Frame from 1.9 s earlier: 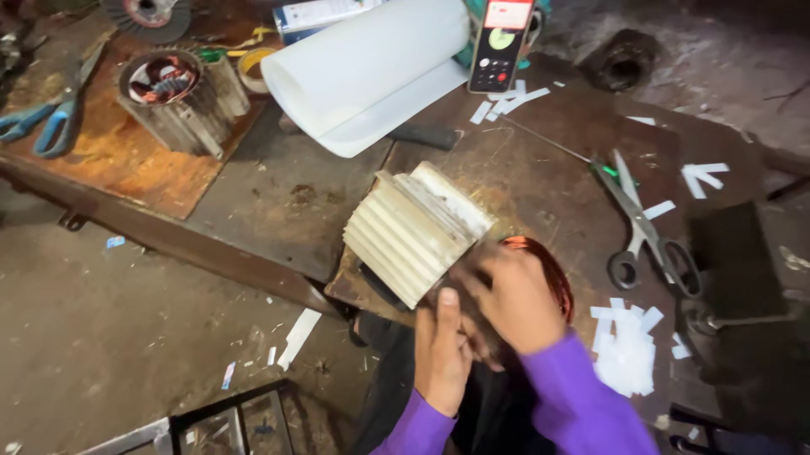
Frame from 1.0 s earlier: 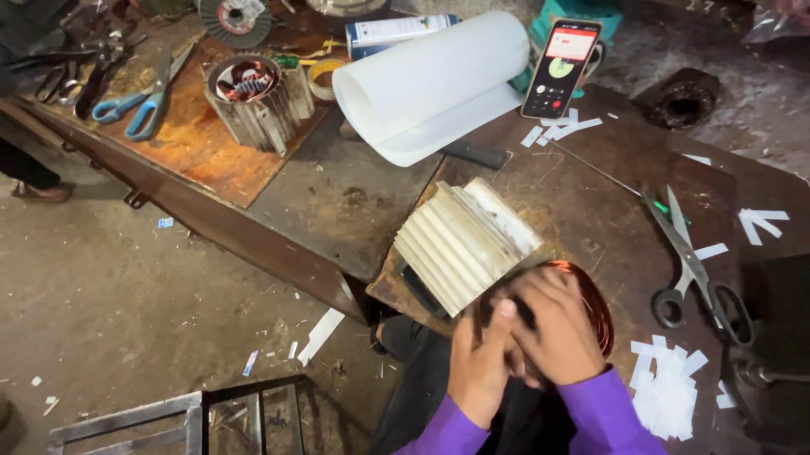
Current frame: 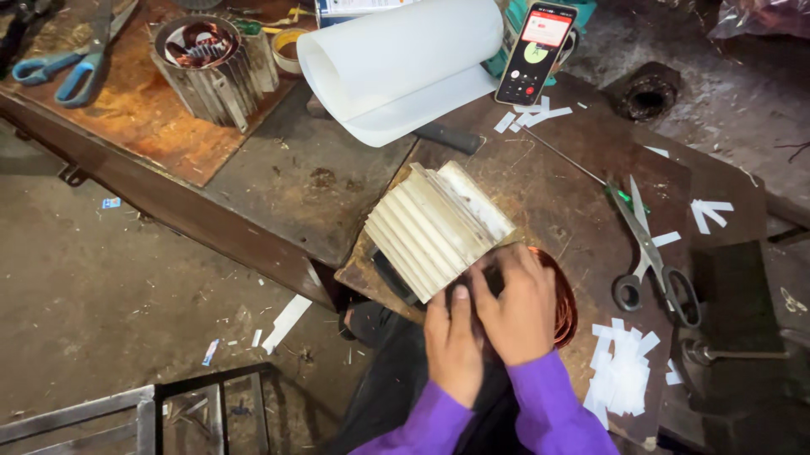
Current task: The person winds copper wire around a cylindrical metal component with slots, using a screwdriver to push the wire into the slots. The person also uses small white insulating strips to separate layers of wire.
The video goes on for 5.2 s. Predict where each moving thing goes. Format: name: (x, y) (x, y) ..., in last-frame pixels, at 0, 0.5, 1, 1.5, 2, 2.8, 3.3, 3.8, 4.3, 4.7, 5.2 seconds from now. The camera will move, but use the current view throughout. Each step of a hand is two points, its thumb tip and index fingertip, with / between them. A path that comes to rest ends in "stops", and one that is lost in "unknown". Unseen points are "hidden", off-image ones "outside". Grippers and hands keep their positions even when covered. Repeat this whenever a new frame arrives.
white finned motor housing: (437, 231) (445, 236) (447, 237) (450, 231) (454, 228) (459, 221) (459, 219) (463, 218) (454, 224) (453, 226) (478, 235)
left hand: (460, 289)/(463, 274) (472, 291)/(467, 274) (485, 309)/(472, 287) (489, 306)/(470, 279) (491, 300)/(479, 275) (491, 286)/(483, 268) (528, 296)/(482, 259) (527, 308)/(486, 268) (466, 358)/(463, 339) (392, 281)/(361, 253) (476, 305)/(411, 255)
right hand: (475, 271)/(485, 267) (483, 277)/(482, 273) (530, 296)/(535, 286) (610, 335)/(611, 329) (489, 268)/(479, 273) (498, 279)/(500, 253) (490, 268)/(492, 263) (487, 267)/(493, 268) (476, 271)/(480, 269) (485, 277)/(481, 271) (521, 322)/(536, 261)

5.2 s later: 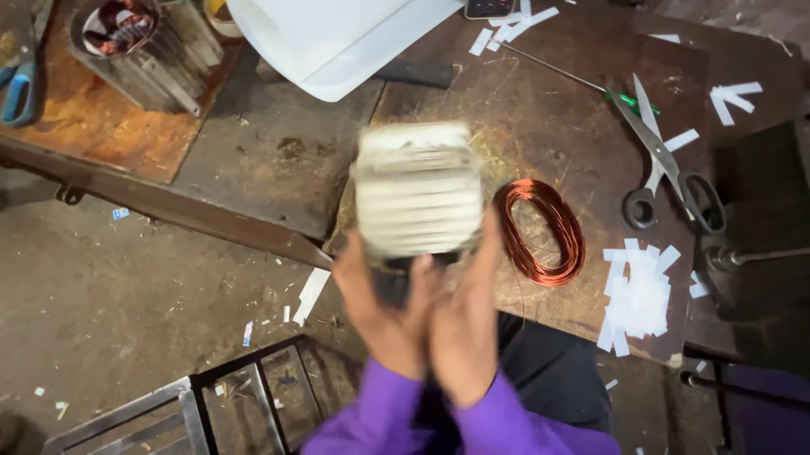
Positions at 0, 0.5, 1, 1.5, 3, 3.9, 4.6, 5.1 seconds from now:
white finned motor housing: (419, 192) (389, 185) (397, 191) (394, 174) (398, 175) (400, 181) (396, 168) (397, 154)
left hand: (436, 260)/(361, 223) (412, 287)/(386, 269) (423, 274)/(403, 243) (420, 257)/(402, 234) (435, 233)/(426, 222) (416, 253)/(406, 241) (404, 241)/(384, 239) (399, 239)/(316, 118)
right hand: (456, 279)/(482, 208) (435, 146)/(459, 118) (426, 283)/(451, 270) (441, 255)/(431, 223) (457, 227)/(457, 206) (442, 222)/(460, 190) (434, 226)/(472, 190) (450, 218)/(457, 205)

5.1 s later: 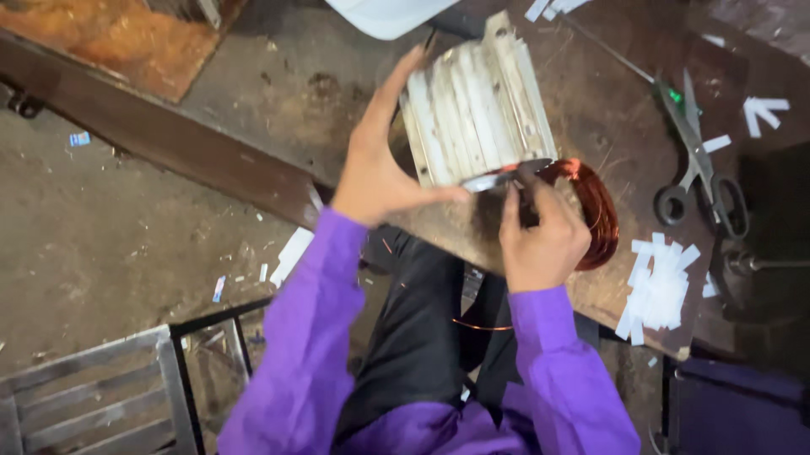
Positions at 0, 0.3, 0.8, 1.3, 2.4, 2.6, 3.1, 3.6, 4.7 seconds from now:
white finned motor housing: (478, 109) (478, 108) (473, 95) (457, 85) (479, 145) (458, 150) (479, 141) (482, 137) (472, 142)
left hand: (470, 198)/(411, 52) (493, 188)/(397, 69) (485, 172)/(387, 61) (471, 152)/(373, 59) (425, 146)/(349, 67) (445, 179)/(386, 128) (436, 98)/(426, 99) (408, 84)/(417, 104) (382, 97)/(395, 129)
right hand: (512, 186)/(522, 173) (517, 166)/(532, 162) (533, 164)/(546, 150) (515, 143)/(525, 134) (517, 157)/(540, 109) (477, 204)/(508, 146) (503, 248)/(511, 233) (469, 197)/(482, 171) (469, 200)/(482, 187)

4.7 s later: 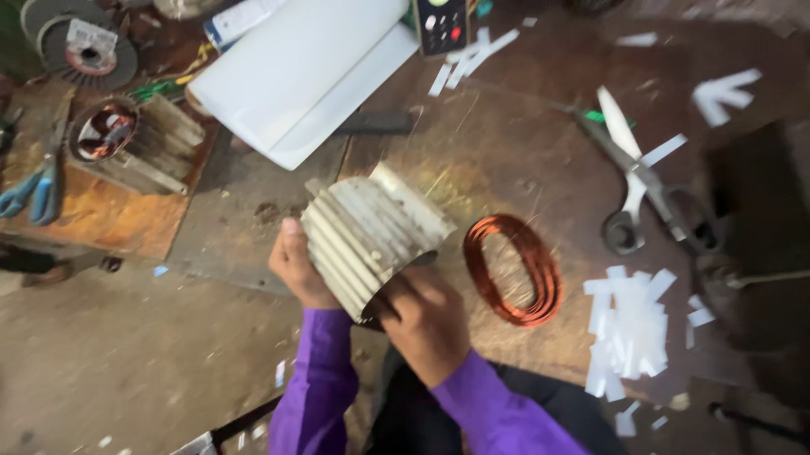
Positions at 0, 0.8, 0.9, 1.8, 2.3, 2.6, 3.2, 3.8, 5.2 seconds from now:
copper wire coil: (513, 269) (513, 269) (513, 269) (497, 271) (503, 289) (521, 325) (482, 342) (469, 346) (459, 360)
left hand: (286, 225)/(316, 240) (307, 215)/(326, 230) (308, 217)/(327, 231) (339, 352)/(342, 340) (490, 345)/(498, 333) (509, 283)/(511, 309) (429, 321)/(427, 369) (412, 325)/(411, 375) (436, 362)/(456, 375)
right hand: (380, 296)/(386, 283) (391, 303)/(385, 293) (388, 295)/(381, 282) (503, 289)/(510, 268) (524, 317)/(529, 305) (538, 367)/(534, 352) (581, 376)/(587, 363) (570, 321)/(540, 315) (403, 371)/(415, 358)

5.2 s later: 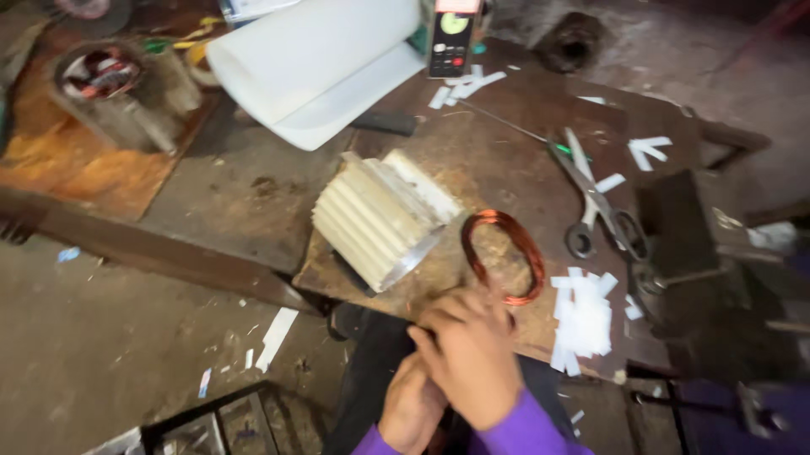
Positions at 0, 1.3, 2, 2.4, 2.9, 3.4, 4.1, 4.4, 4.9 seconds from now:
copper wire coil: (456, 331) (445, 345) (415, 331) (412, 335) (419, 328) (428, 339) (432, 321) (451, 320) (442, 347)
left hand: (421, 343)/(441, 354) (403, 341)/(397, 389) (373, 318)/(361, 369) (371, 319)/(360, 367) (369, 320)/(366, 370) (395, 333)/(390, 377) (391, 329)/(395, 372) (401, 335)/(410, 384) (386, 338)/(383, 388)
right hand: (413, 332)/(424, 323) (466, 311)/(467, 289) (428, 319)/(413, 301) (422, 317)/(405, 296) (461, 283)/(440, 313) (458, 317)/(489, 343) (520, 285)/(519, 277) (505, 328)/(488, 322) (449, 388)/(447, 357)

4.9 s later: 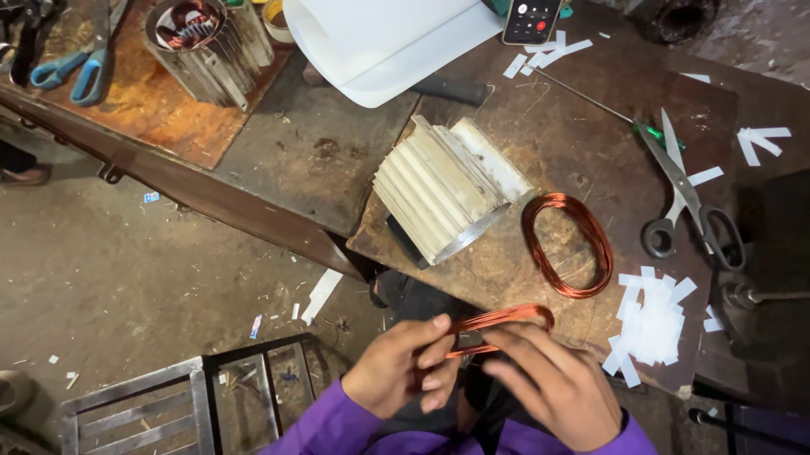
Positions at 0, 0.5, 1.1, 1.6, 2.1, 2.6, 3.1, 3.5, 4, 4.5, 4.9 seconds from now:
copper wire coil: (491, 331) (477, 322) (472, 331) (470, 335) (476, 321) (461, 306) (449, 303) (459, 303) (457, 303) (461, 300) (495, 261)
left hand: (434, 313)/(426, 361) (423, 303)/(424, 332) (417, 307)/(406, 354) (432, 322)/(419, 368) (412, 307)/(402, 351) (442, 341)/(450, 301) (450, 327)/(448, 307) (443, 324)/(451, 305) (449, 330)/(449, 310) (456, 335)/(462, 296) (568, 206)/(572, 72)
right hand: (494, 373)/(496, 341) (483, 346)/(480, 330) (503, 354)/(470, 333) (504, 371)/(504, 336) (496, 330)/(511, 315) (476, 332)/(476, 311) (464, 337)/(467, 306) (472, 330)/(471, 311) (468, 328)/(464, 311) (476, 324)/(476, 300) (502, 273)/(487, 296)

